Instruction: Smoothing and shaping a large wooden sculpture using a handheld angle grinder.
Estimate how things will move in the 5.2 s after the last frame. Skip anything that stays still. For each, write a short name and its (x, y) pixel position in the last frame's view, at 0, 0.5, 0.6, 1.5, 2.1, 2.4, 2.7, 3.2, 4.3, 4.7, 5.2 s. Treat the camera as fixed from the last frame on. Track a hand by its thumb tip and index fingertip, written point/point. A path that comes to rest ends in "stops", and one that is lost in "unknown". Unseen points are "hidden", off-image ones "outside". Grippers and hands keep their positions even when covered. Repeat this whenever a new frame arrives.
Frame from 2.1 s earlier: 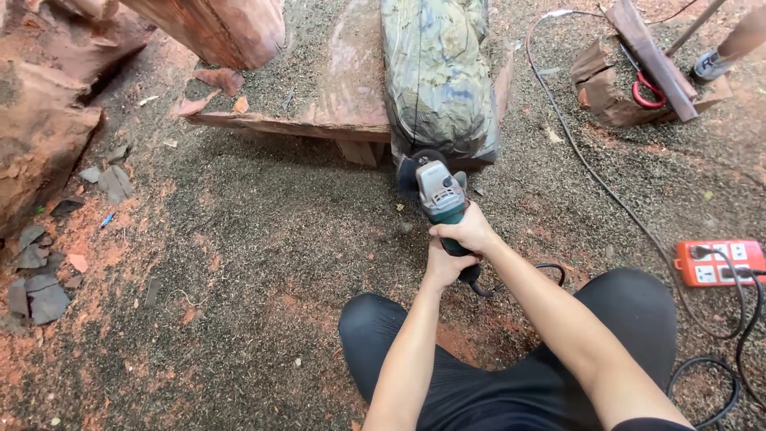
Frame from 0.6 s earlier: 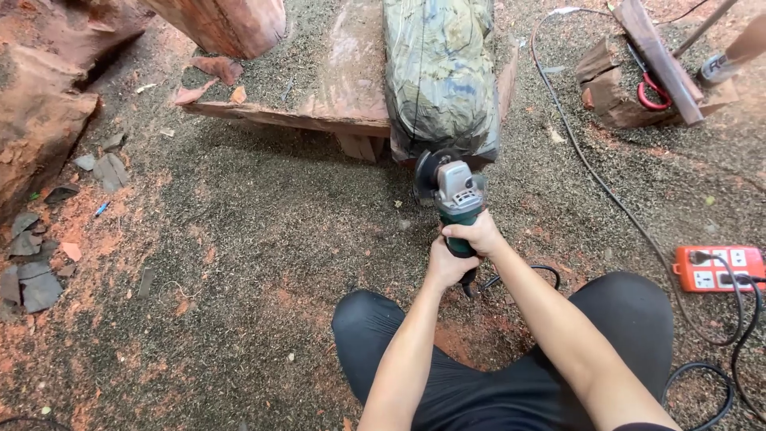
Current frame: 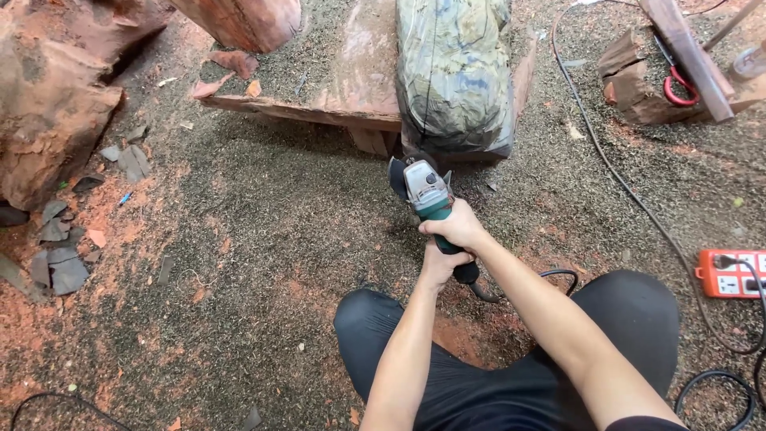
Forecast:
teal and silver angle grinder: (434, 213) (433, 214) (430, 214) (457, 216) (469, 215) (480, 217) (502, 217) (458, 219) (470, 217) (472, 214) (479, 211)
left hand: (477, 261)/(465, 238) (475, 265)/(463, 239) (474, 265)/(461, 239) (493, 265)/(479, 244) (504, 268)/(491, 248) (512, 266)/(496, 247) (516, 271)/(503, 249) (507, 268)/(494, 243) (511, 264)/(495, 243) (510, 259)/(494, 244) (509, 257)/(492, 242)
right hand: (416, 229)/(427, 217) (411, 230)/(425, 216) (407, 232)/(420, 217) (437, 233)/(447, 220) (450, 237)/(459, 221) (461, 237)/(470, 217) (472, 230)/(484, 212) (440, 239)/(452, 226) (452, 235)/(460, 221) (455, 237)/(461, 216) (459, 235)/(463, 204)

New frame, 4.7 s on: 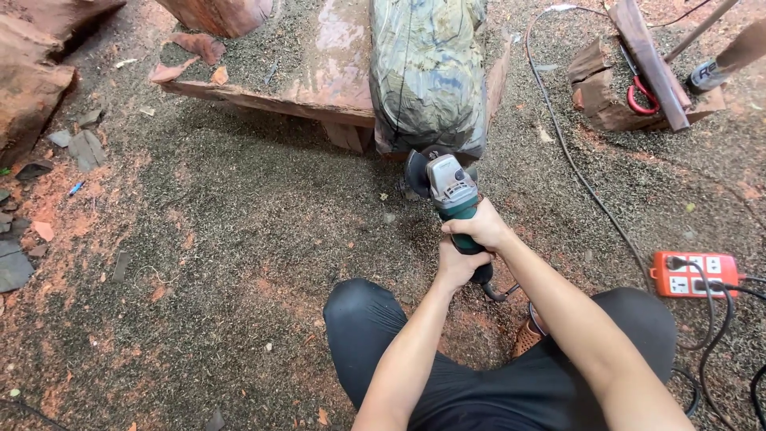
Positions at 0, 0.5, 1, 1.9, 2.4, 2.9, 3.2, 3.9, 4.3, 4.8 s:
teal and silver angle grinder: (458, 211) (465, 208) (438, 209) (462, 202) (474, 196) (469, 188) (466, 185) (660, 187) (532, 205) (392, 212)
left hand: (495, 256)/(479, 241) (494, 254)/(478, 238) (476, 251)/(461, 236) (484, 247)/(466, 233) (485, 246)/(464, 230) (489, 238)/(471, 218) (489, 238)/(472, 218) (452, 195)/(425, 182) (548, 274)/(512, 219) (436, 266)/(420, 230)
right hand: (442, 234)/(448, 212) (446, 231)/(450, 200) (427, 233)/(430, 205) (443, 223)/(444, 193) (470, 214)/(469, 202) (454, 202)/(457, 184) (453, 205)/(457, 181) (664, 193)/(642, 160) (494, 230)/(509, 198) (365, 234)/(384, 209)

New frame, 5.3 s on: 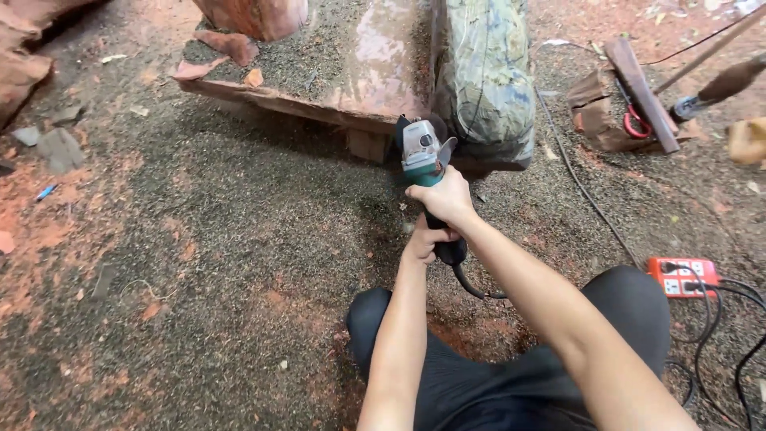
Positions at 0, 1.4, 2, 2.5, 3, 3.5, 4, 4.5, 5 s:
teal and silver angle grinder: (429, 181) (438, 168) (451, 167) (471, 170) (689, 219) (707, 215) (478, 213) (441, 201) (443, 197)
left hand: (457, 241)/(453, 217) (456, 235)/(449, 212) (455, 238)/(453, 218) (472, 243)/(468, 217) (499, 177)/(443, 146) (495, 160)/(442, 142) (503, 273)/(480, 231) (469, 258)/(454, 235) (464, 257)/(452, 234)
right hand: (405, 193)/(429, 179) (414, 176)/(427, 179) (425, 171)/(436, 173) (448, 177)/(459, 172) (674, 235)/(665, 199) (697, 224)/(702, 186) (459, 225)/(472, 214) (419, 212)/(431, 204) (420, 209)/(433, 201)

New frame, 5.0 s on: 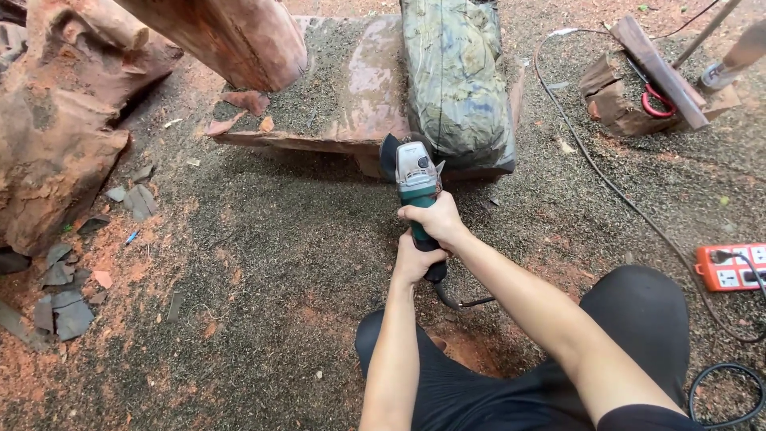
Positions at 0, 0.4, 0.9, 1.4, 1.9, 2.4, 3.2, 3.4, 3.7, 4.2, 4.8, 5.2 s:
teal and silver angle grinder: (419, 200) (418, 196) (421, 196) (432, 203) (447, 210) (455, 214) (505, 223) (485, 226) (466, 221) (481, 217) (488, 216) (496, 212)
left hand: (449, 256)/(436, 234) (445, 254)/(433, 233) (446, 255)/(435, 233) (459, 260)/(445, 235) (491, 255)/(466, 229) (498, 257)/(476, 237) (533, 262)/(508, 239) (537, 264)/(516, 243) (522, 256)/(499, 238) (531, 255)/(508, 238) (542, 252)/(521, 234) (545, 245)/(522, 232)
right hand: (393, 215)/(408, 205) (392, 210)/(409, 202) (393, 209)/(410, 201) (405, 217)/(419, 208) (427, 228)/(437, 215) (437, 235)/(446, 220) (481, 252)/(483, 220) (468, 252)/(475, 230) (451, 242)/(458, 227) (467, 241)/(473, 223) (474, 239)/(479, 223) (484, 238)/(485, 217)

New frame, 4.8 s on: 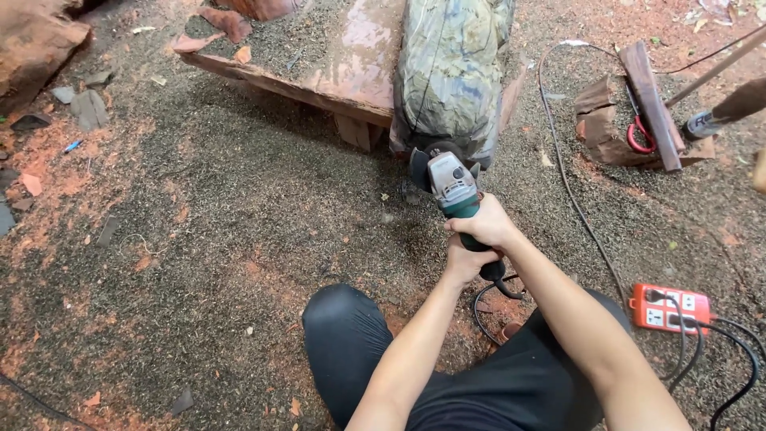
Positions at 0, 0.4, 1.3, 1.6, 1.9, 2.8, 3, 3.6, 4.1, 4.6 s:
teal and silver angle grinder: (462, 208) (471, 206) (483, 188) (453, 187) (461, 176) (673, 198) (665, 190) (525, 184) (374, 196) (376, 192)
large greenish carved wooden sculpture: (452, 65) (452, 65) (452, 65) (452, 65) (452, 65) (472, 36) (455, 35) (418, 47) stops
left hand: (505, 254)/(489, 233) (510, 248)/(491, 231) (503, 239)/(486, 223) (486, 240)/(471, 216) (478, 235)/(464, 212) (502, 89)/(431, 61) (471, 83)/(410, 41) (516, 263)/(490, 216) (412, 241)/(402, 224) (408, 237)/(399, 218)
right hand: (443, 227)/(452, 212) (452, 228)/(459, 208) (461, 204)/(471, 183) (438, 204)/(447, 189) (440, 191)/(452, 182) (670, 210)/(651, 177) (660, 202)/(642, 173) (500, 188)/(511, 172) (351, 210)/(366, 197) (353, 201)/(367, 193)

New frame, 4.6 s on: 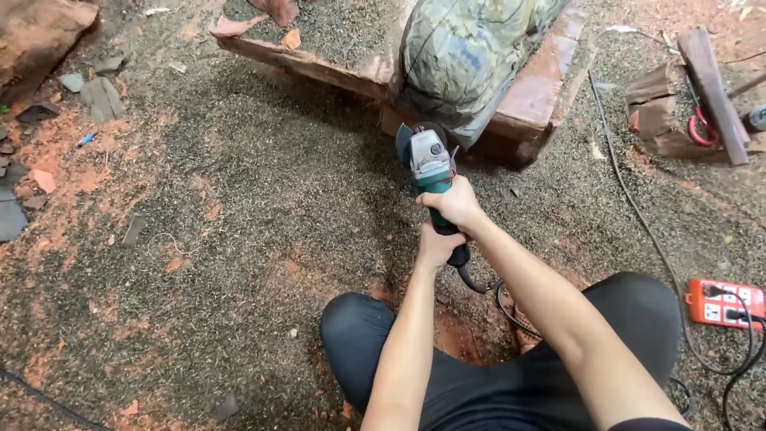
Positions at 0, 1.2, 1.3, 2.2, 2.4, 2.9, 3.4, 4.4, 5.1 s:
teal and silver angle grinder: (436, 189) (456, 187) (456, 186) (471, 177) (474, 174) (637, 182) (709, 181) (743, 186) (614, 188)
large greenish carved wooden sculpture: (472, 43) (472, 43) (472, 43) (472, 43) (472, 43) (472, 43) (463, 23) hidden (518, 40)
left hand: (469, 237)/(457, 216) (490, 234)/(472, 215) (490, 235)/(472, 216) (497, 227)/(478, 207) (501, 226)/(477, 204) (515, 163)/(505, 154) outside unknown
right hand: (413, 200)/(426, 191) (439, 201)/(449, 192) (441, 200)/(450, 193) (453, 190)/(463, 182) (456, 192)/(466, 178) (612, 195)/(619, 165) (700, 188)/(694, 164) (737, 193)/(724, 167) (606, 199)/(603, 169)

